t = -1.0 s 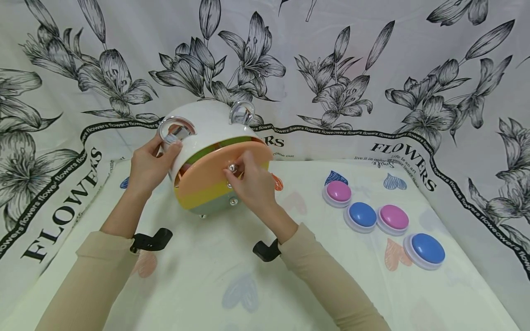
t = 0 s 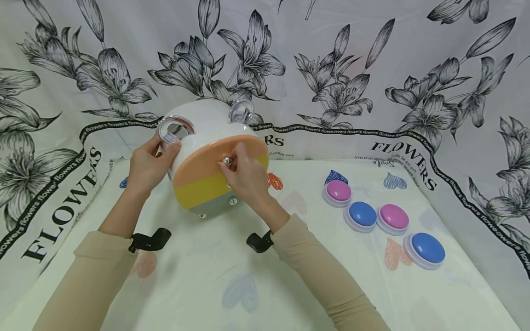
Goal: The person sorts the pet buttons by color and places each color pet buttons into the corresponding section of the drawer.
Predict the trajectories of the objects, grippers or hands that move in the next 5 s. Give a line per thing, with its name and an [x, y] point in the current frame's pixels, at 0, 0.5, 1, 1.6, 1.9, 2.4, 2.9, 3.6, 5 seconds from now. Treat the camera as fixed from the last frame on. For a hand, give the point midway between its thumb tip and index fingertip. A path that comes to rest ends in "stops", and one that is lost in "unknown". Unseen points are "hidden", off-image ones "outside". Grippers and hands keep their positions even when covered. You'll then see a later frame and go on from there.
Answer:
yellow drawer: [217, 187] [217, 187] [217, 187] [220, 185] [221, 185] [222, 188] [225, 190] [229, 193] [234, 200]
right hand: [219, 161] [220, 164] [226, 181] [222, 184] [223, 184] [225, 187] [230, 193] [236, 203] [244, 223]

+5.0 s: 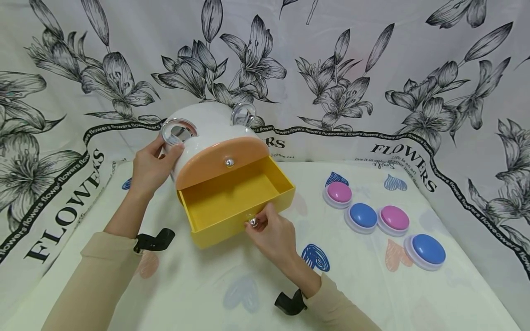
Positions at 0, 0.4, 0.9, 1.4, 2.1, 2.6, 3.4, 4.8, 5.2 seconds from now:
blue pet button: [362, 217] [362, 217] [362, 217] [362, 217] [362, 217] [362, 217] [360, 216] [354, 195] [342, 184]
right hand: [246, 224] [248, 227] [248, 228] [258, 228] [331, 199] [362, 202] [358, 213] [350, 191] [337, 180]

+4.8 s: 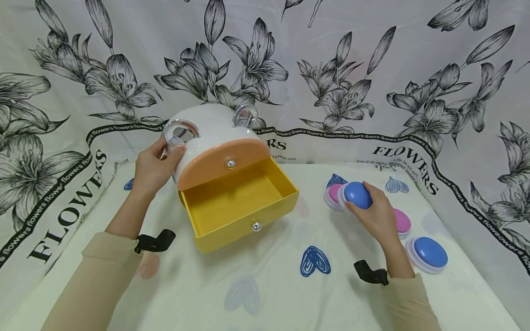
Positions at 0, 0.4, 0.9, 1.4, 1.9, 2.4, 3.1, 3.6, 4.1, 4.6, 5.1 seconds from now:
blue pet button: [355, 197] [343, 186] [324, 172] [293, 169] [265, 174] [245, 185] [219, 201] [210, 207] [209, 210] [211, 210] [214, 210]
right hand: [351, 192] [338, 181] [318, 169] [286, 165] [256, 171] [235, 183] [209, 199] [200, 206] [198, 210] [197, 205] [206, 196]

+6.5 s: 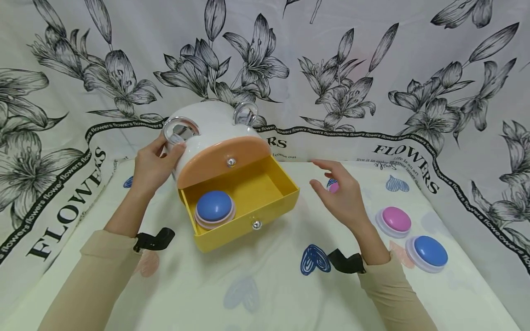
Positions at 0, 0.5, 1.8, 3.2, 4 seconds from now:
blue pet button: [429, 252] [429, 252] [427, 251] [404, 217] [344, 182]
right hand: [308, 173] [353, 186] [427, 246] [403, 213] [339, 180]

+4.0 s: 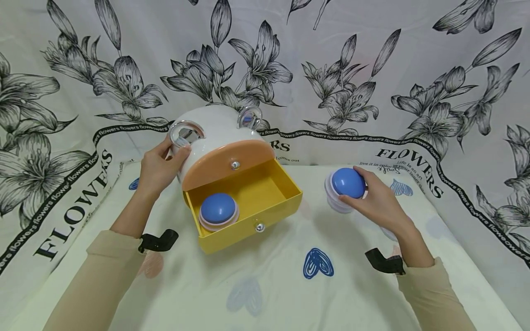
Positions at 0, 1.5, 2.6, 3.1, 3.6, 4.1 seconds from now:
blue pet button: [347, 185] [262, 181] [253, 192] [252, 192] [254, 187] [254, 187]
right hand: [342, 183] [255, 180] [247, 193] [244, 184] [254, 187] [262, 216]

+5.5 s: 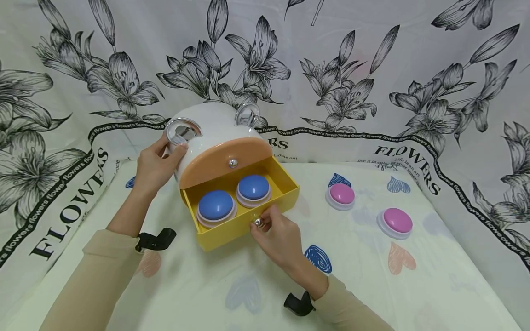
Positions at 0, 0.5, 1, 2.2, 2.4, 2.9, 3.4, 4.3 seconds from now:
yellow drawer: [240, 208] [234, 198] [229, 191] [225, 187] stops
right hand: [250, 223] [241, 206] [233, 193] [228, 186] [230, 191] [231, 204] [230, 204] [238, 216]

